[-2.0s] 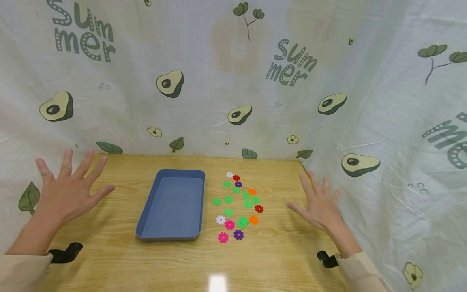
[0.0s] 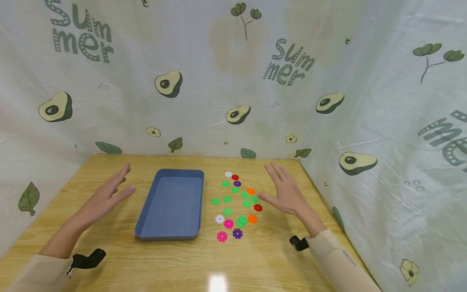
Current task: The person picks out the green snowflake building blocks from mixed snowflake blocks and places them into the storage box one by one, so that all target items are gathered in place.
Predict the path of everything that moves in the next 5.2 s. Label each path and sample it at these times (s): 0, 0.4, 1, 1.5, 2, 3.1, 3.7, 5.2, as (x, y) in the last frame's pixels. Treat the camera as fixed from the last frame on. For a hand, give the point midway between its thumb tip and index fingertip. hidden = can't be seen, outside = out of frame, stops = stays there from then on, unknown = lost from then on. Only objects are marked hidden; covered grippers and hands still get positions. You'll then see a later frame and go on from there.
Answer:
left hand: (127, 176) (133, 185) (141, 195) (143, 200) (145, 204) (146, 207) stops
right hand: (264, 180) (254, 179) (238, 180) (224, 184) (217, 194) (214, 203) (214, 204) (217, 199)

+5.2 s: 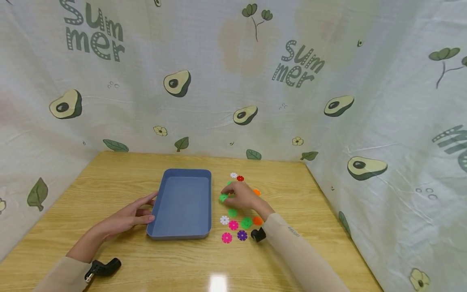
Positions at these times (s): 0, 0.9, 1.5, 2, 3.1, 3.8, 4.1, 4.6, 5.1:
green snowflake block: (223, 198) (221, 186) (210, 180) (198, 176) (180, 182) (180, 188) (180, 189) (178, 190) (176, 189)
right hand: (222, 200) (219, 189) (208, 182) (196, 178) (178, 184) (177, 190) (177, 191) stops

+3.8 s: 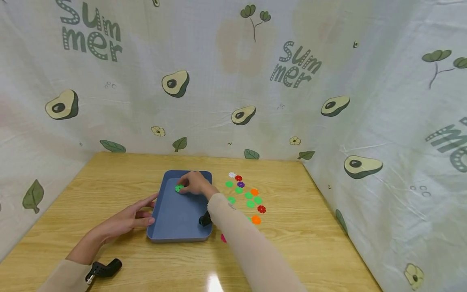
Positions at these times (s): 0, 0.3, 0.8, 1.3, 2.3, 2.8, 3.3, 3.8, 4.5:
right hand: (176, 190) (176, 191) (175, 192) (172, 191) (179, 189) (203, 191) (227, 200) (232, 203) (231, 204)

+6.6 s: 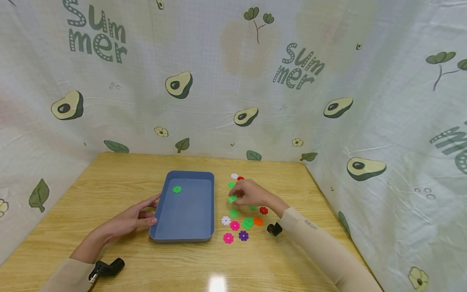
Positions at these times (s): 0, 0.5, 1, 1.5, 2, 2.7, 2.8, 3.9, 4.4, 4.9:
green snowflake block: (233, 199) (223, 194) (204, 189) (188, 187) (178, 188) (174, 198) stops
right hand: (231, 203) (221, 199) (201, 193) (185, 191) (175, 191) (171, 200) (171, 201) (171, 199) (171, 199) (173, 195)

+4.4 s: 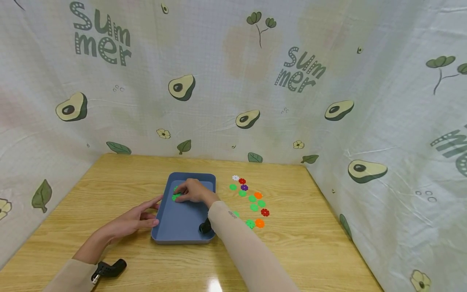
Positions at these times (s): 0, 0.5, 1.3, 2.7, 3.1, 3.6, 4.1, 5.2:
green snowflake block: (233, 187) (233, 187) (233, 187) (234, 188) (232, 191) (232, 193) (233, 193) (223, 196)
right hand: (173, 200) (175, 197) (217, 191) (232, 191) (232, 195) (231, 195) (232, 196) (222, 201)

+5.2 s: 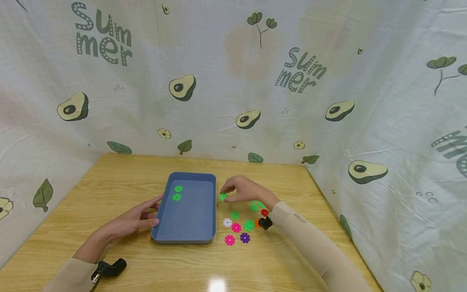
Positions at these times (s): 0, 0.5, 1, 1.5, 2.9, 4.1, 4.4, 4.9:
green snowflake block: (223, 196) (201, 196) (186, 197) (177, 198) (174, 208) stops
right hand: (222, 201) (200, 199) (184, 199) (175, 202) (172, 210) (172, 211) (173, 210) (186, 207)

